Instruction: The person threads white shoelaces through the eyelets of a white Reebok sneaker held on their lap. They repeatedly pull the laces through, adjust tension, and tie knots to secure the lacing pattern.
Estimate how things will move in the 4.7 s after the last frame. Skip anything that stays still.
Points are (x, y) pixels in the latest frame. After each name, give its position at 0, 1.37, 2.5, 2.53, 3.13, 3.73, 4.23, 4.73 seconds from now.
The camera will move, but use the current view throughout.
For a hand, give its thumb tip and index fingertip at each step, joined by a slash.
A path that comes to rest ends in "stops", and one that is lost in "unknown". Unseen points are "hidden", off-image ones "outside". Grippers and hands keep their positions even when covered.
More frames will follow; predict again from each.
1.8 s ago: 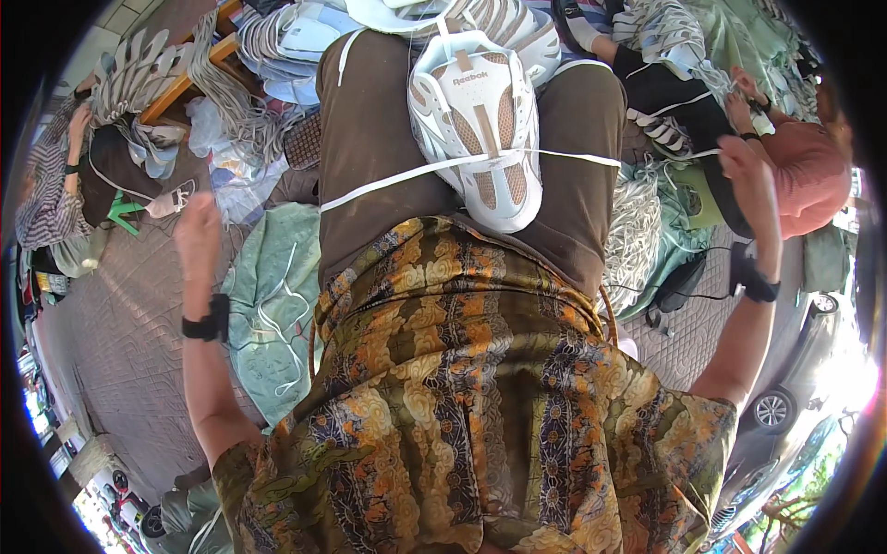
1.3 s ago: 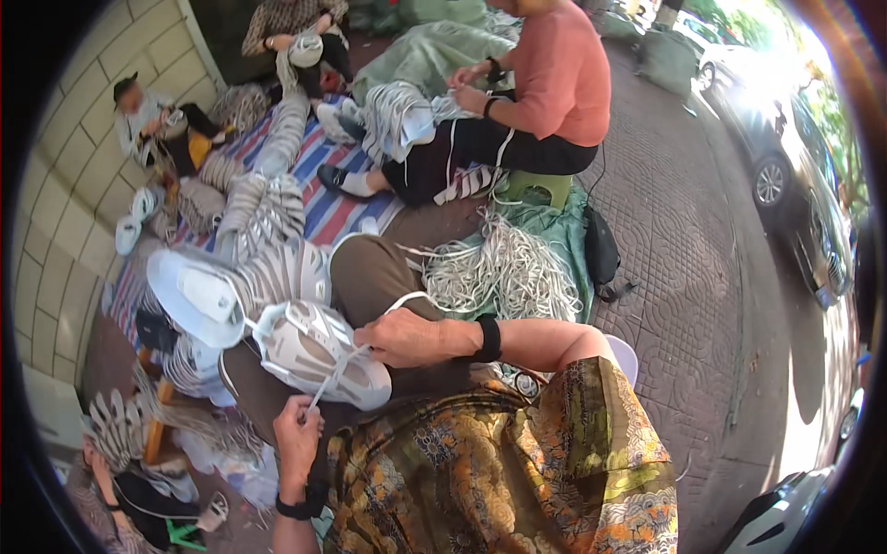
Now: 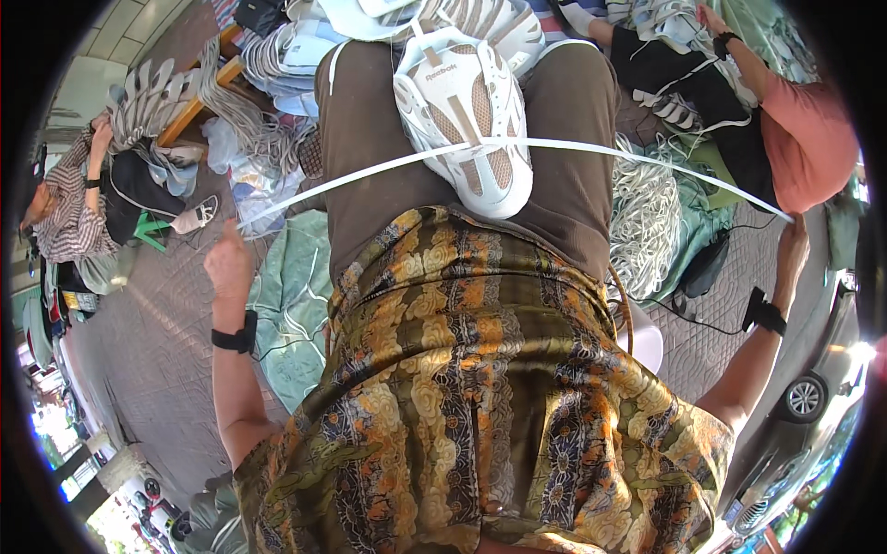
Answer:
flat white shoelace: (482, 145) (500, 142) (500, 139) (498, 142) (502, 141) (485, 145) stops
left hand: (237, 234)/(234, 228) (214, 391)/(221, 394) (232, 402)/(233, 408) (232, 407)/(233, 413) (209, 383)/(214, 384) (364, 174)/(369, 163) (439, 156)/(446, 148) (451, 162)/(454, 153)
right hand: (792, 223)/(790, 212) (818, 342)/(823, 342) (816, 355)/(819, 352) (814, 344)/(817, 340) (555, 135)/(551, 132) (539, 139)/(529, 133) stops

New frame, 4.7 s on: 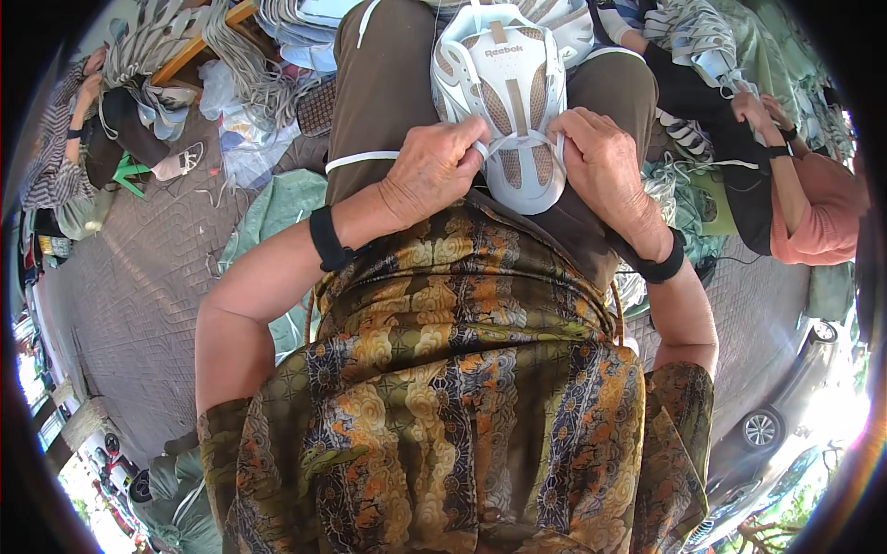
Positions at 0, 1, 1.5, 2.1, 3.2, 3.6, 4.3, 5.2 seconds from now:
white Reebok sneaker upper: (504, 108) (508, 107) (515, 110) (524, 115) (440, 66) (431, 70) (478, 105) (466, 106)
flat white shoelace: (518, 140) (525, 139) (529, 142) (531, 148) (488, 117) (478, 122) (517, 134) (513, 136)
left hand: (476, 145)/(482, 136) (475, 139)/(494, 122) (495, 145)/(497, 132) (502, 139)/(493, 140) (471, 132)/(470, 119) (469, 130)/(471, 118) (483, 133)/(465, 137) (485, 110)/(477, 114)
right hand: (567, 139)/(559, 130) (575, 122)/(553, 105) (564, 144)/(552, 124) (562, 152)/(558, 132) (466, 81)/(467, 74) (478, 91)/(480, 82) (510, 80)/(501, 73) (510, 94)/(509, 87)

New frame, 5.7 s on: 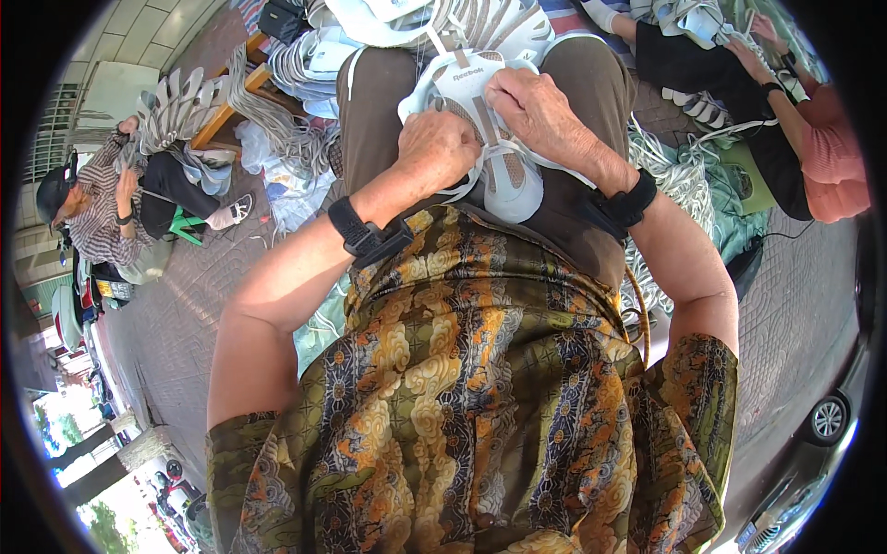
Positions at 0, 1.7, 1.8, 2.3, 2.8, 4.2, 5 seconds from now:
white Reebok sneaker upper: (485, 132) (492, 134) (492, 135) (493, 137) (500, 158) (469, 138) (469, 138)
flat white shoelace: (499, 148) (509, 143) (509, 144) (509, 147) (436, 161) (488, 153) (467, 153)
left hand: (471, 143)/(462, 150) (489, 102)/(500, 105) (490, 103)/(501, 105) (492, 109)/(501, 110) (370, 79)/(424, 77) (194, 27)/(195, 21) (195, 15)/(195, 7)
right hand: (489, 106)/(489, 100) (501, 100)/(491, 88) (504, 101)/(492, 90) (506, 107)/(493, 94) (497, 109)/(480, 100) (573, 137)/(572, 132) (401, 94)/(373, 80)

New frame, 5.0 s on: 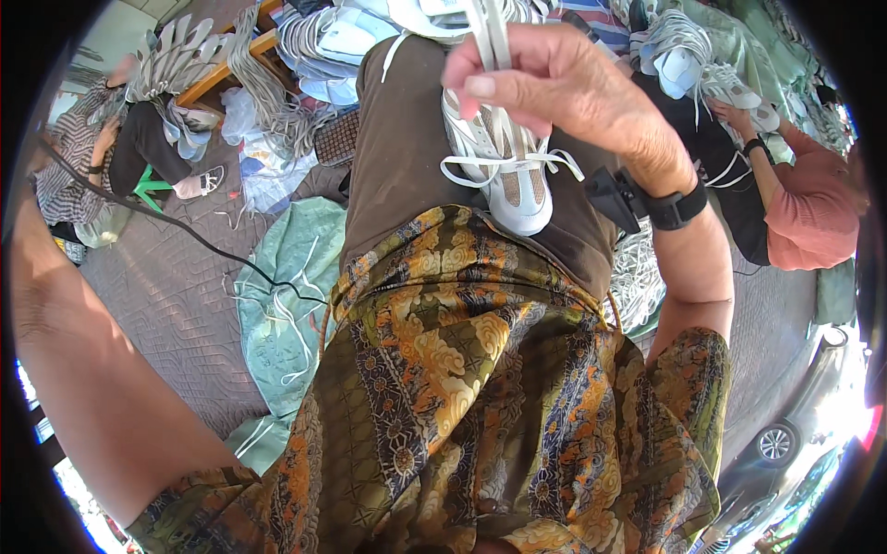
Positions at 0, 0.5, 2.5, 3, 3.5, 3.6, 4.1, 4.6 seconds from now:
white Reebok sneaker upper: (502, 150) (514, 141) (515, 136) (515, 136) (515, 136) (515, 136) (515, 136) (506, 127)
flat white shoelace: (513, 161) (524, 162) (516, 158) (517, 155) (509, 146) (517, 146) (513, 144) (512, 139)
right hand: (501, 91)/(462, 67) (488, 127)/(488, 142) unknown

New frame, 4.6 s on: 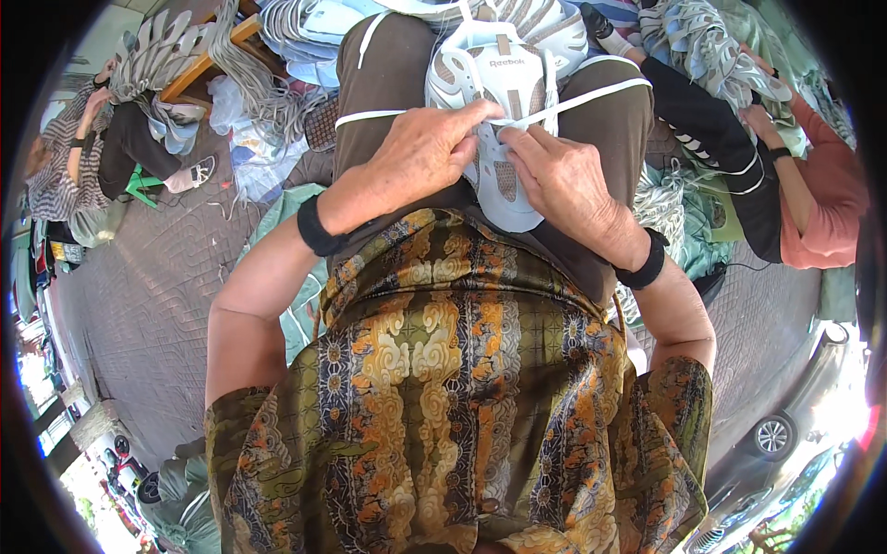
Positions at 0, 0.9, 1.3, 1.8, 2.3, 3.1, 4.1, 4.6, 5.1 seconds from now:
white Reebok sneaker upper: (502, 118) (500, 126) (503, 128) (504, 128) (508, 129) (515, 134) (500, 126) stops
flat white shoelace: (510, 127) (512, 141) (518, 142) (520, 143) (521, 144) (526, 144) (510, 145) (509, 145) (520, 141)
left hand: (471, 136)/(495, 113) (470, 147)/(493, 111) (469, 145)/(493, 108) (471, 142)/(488, 113) (474, 127)/(486, 111) (495, 135)/(504, 126) (389, 136)/(382, 142) (359, 135)/(352, 139) (334, 143)/(336, 131)
right hand: (516, 157)/(510, 140) (558, 134)/(548, 112) (577, 130)/(566, 116) (655, 129)/(652, 122) (704, 116)/(693, 109) (716, 123)/(709, 108) (690, 205)/(691, 188) (700, 177)/(690, 177) (749, 135)/(748, 154)

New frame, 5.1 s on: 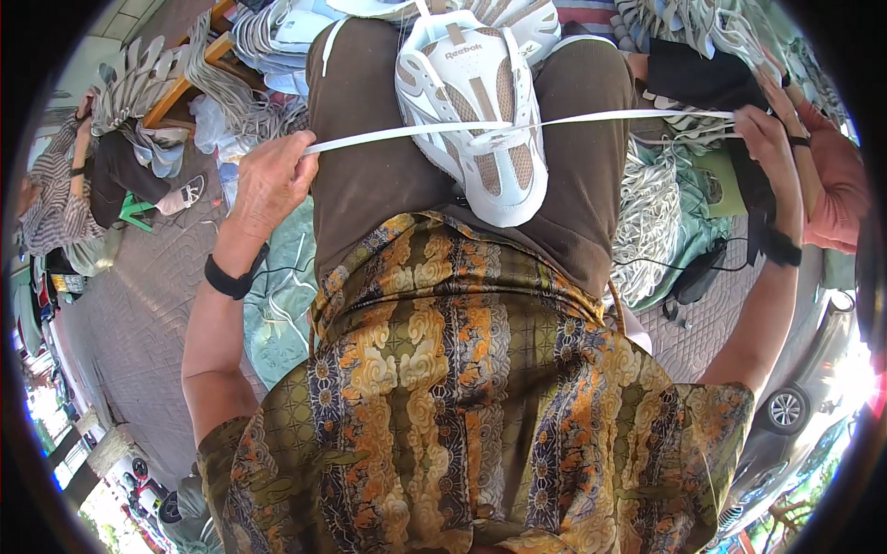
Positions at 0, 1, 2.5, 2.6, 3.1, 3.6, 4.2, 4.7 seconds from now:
left hand: (311, 153)/(311, 140) (235, 187)/(231, 188) (153, 343)/(156, 345) (157, 312)/(158, 311) (307, 165)/(311, 153) (433, 138)/(440, 128) (431, 132)/(440, 123) (440, 138)/(442, 141)
right hand: (740, 108)/(741, 128) (654, 114)/(646, 103) (788, 199)/(783, 183) (733, 175)/(728, 156) (553, 118)/(546, 110) (544, 125)/(534, 115) (531, 123)/(524, 110) (530, 124)/(525, 111)

